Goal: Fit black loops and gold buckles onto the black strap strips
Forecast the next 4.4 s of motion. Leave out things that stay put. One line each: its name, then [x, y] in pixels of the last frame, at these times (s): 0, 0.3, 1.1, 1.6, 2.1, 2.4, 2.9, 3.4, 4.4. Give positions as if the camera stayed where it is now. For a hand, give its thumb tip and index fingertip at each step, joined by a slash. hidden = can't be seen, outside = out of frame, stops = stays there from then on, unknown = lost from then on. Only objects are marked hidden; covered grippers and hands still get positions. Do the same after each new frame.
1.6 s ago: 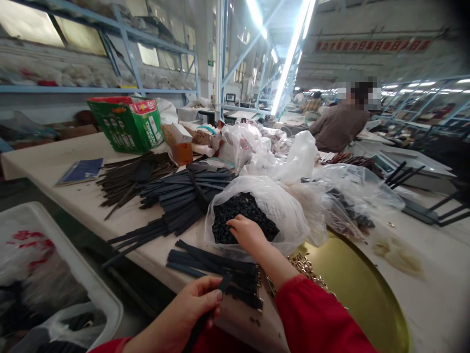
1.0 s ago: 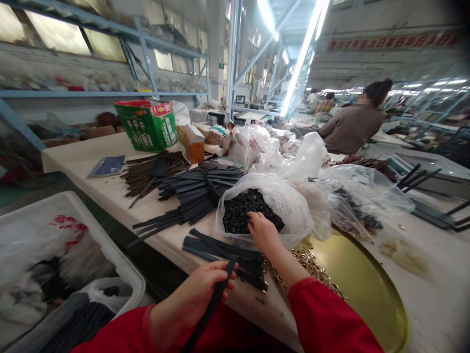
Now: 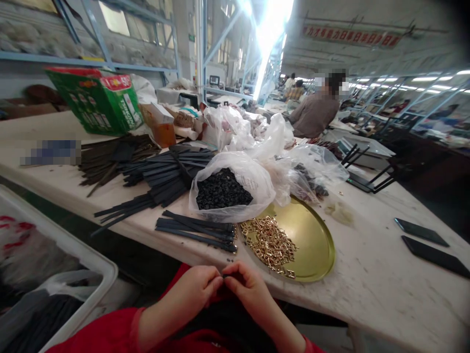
black strap strip: [222, 278] [219, 285] [236, 283] [239, 267] [243, 269] [242, 279] [231, 280] [236, 283] [235, 299]
gold buckle: hidden hidden hidden [270, 249] [254, 264] [247, 272] [241, 272] [235, 281] [227, 293]
left hand: [223, 277]/[218, 294] [216, 291]/[226, 265] [225, 288]/[234, 261] [239, 271]/[241, 275] [244, 270]/[241, 283] [243, 282]/[244, 295] [237, 281]/[235, 293] [230, 292]/[232, 299] [231, 301]/[220, 305]
right hand: [226, 279]/[223, 275] [226, 289]/[223, 285] [237, 284]/[238, 264] [272, 248]/[271, 251] [254, 265]/[258, 270] [251, 271]/[250, 268] [241, 276]/[242, 269] [236, 284]/[238, 282] [234, 302]/[233, 309]

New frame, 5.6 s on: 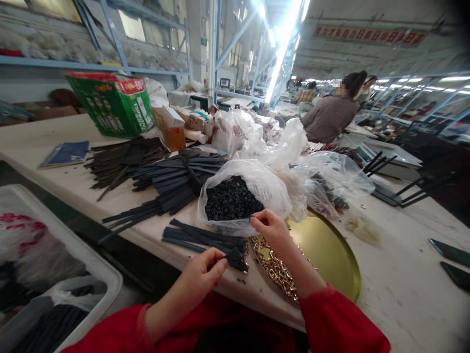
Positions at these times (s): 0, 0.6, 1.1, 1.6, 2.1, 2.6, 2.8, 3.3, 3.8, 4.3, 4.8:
black strap strip: [228, 257] [235, 288] [233, 289] [230, 301] [234, 314] [233, 327] [235, 325] [224, 322] [227, 342] outside outside
gold buckle: hidden hidden hidden hidden hidden [228, 328] [231, 321] [241, 321] [252, 332] hidden hidden
small black loop: [251, 218] [256, 286] [250, 282] [241, 295] [238, 313] [237, 327] [236, 328] [235, 330] [237, 343] outside outside
left hand: [228, 261]/[227, 268] [238, 292]/[241, 297] [234, 292]/[239, 298] [231, 303]/[229, 319] [233, 320]/[229, 336] [231, 336]/[243, 327] [230, 325]/[238, 313] [232, 322]/[225, 319] outside/[239, 350] outside outside
right hand: [251, 218]/[253, 223] [259, 287]/[260, 288] [251, 283]/[250, 289] [246, 293]/[245, 299] [241, 313]/[241, 319] [245, 323]/[243, 318] [244, 323]/[237, 323] [236, 335]/[241, 331] [243, 332]/[249, 329] outside outside

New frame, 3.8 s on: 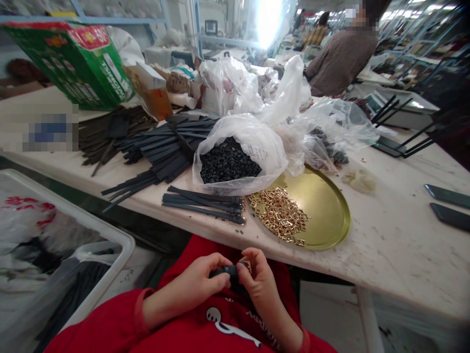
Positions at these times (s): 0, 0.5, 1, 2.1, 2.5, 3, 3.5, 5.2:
black strap strip: [223, 272] [223, 313] [227, 319] [228, 325] [229, 323] [228, 327] [230, 318] hidden
small black loop: [232, 272] [225, 315] [226, 319] [228, 325] [231, 323] [230, 327] [231, 318] hidden
left hand: [226, 282]/[234, 276] [225, 315]/[233, 307] [223, 324]/[219, 337] [227, 326]/[226, 339] [229, 325]/[224, 339] [228, 330]/[226, 344] [228, 324]/[224, 338] [190, 203]/[191, 204]
right hand: [237, 264]/[243, 263] [232, 311]/[231, 311] [232, 318]/[235, 319] [233, 326]/[225, 312] [236, 322]/[230, 305] [233, 326]/[227, 309] [238, 315]/[230, 299] unknown

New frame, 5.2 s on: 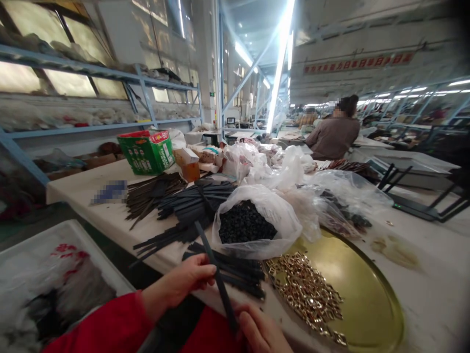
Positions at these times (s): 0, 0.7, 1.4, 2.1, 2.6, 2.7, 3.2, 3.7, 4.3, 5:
black strap strip: [218, 277] [214, 309] [221, 291] [229, 289] [256, 294] [256, 297] [255, 306] [260, 329] [263, 344] [270, 325]
small black loop: hidden hidden hidden [256, 235] [267, 289] [267, 291] [258, 305] [262, 328] [263, 342] [264, 327]
left hand: [216, 265]/[216, 265] [211, 306]/[208, 312] [237, 271]/[239, 285] [242, 267]/[247, 277] [252, 300]/[258, 312] [253, 304]/[260, 312] [256, 310]/[258, 327] [259, 331]/[256, 352] [264, 352]/outside [266, 330]/[271, 314]

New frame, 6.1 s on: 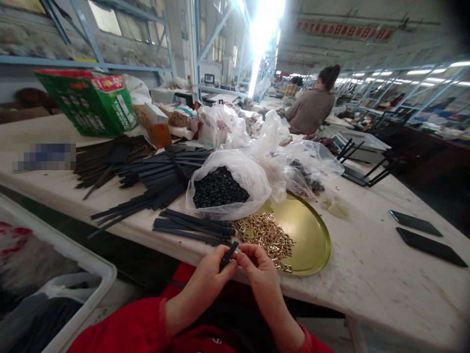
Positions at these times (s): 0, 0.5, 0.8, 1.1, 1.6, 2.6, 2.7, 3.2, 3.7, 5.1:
black strap strip: [227, 257] [222, 253] [220, 252] [224, 260] [231, 272] [232, 274] [233, 274] [231, 271] [231, 266] [215, 221]
gold buckle: [236, 253] [231, 259] [230, 261] [229, 264] [230, 273] [225, 274] [225, 275] [222, 274] [222, 271] hidden
left hand: [237, 261]/[237, 261] [233, 259]/[227, 265] [229, 257]/[224, 263] [231, 265]/[229, 275] [228, 276]/[226, 292] [227, 279]/[221, 288] [228, 279]/[221, 288] [229, 279]/[221, 288] [229, 273]/[220, 282] [216, 222]/[215, 228]
right hand: [237, 253]/[237, 251] [231, 262]/[234, 263] [226, 272]/[230, 254] [231, 269]/[231, 263] [231, 276]/[232, 278] [224, 280]/[229, 280] [226, 278]/[228, 281] [228, 272]/[227, 283] [231, 266]/[228, 275] [234, 200]/[234, 201]

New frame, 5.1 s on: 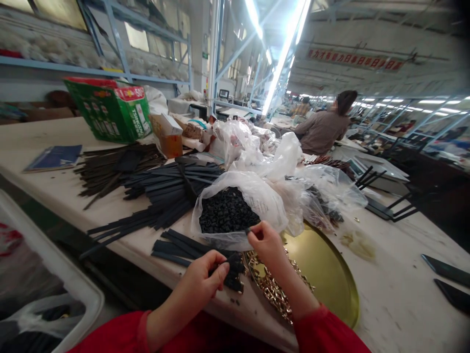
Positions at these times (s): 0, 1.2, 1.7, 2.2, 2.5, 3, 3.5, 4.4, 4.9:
black strap strip: [228, 262] [241, 323] [242, 339] outside outside outside outside outside outside
gold buckle: hidden hidden [234, 329] outside hidden hidden hidden hidden hidden
small black loop: [248, 231] [246, 320] [242, 339] outside outside outside outside outside outside
left hand: [229, 265]/[227, 271] [246, 329]/[242, 341] [237, 340]/[238, 323] outside outside outside outside outside outside
right hand: [250, 233]/[249, 234] [249, 321]/[248, 322] [260, 328]/[245, 342] outside outside outside outside outside outside

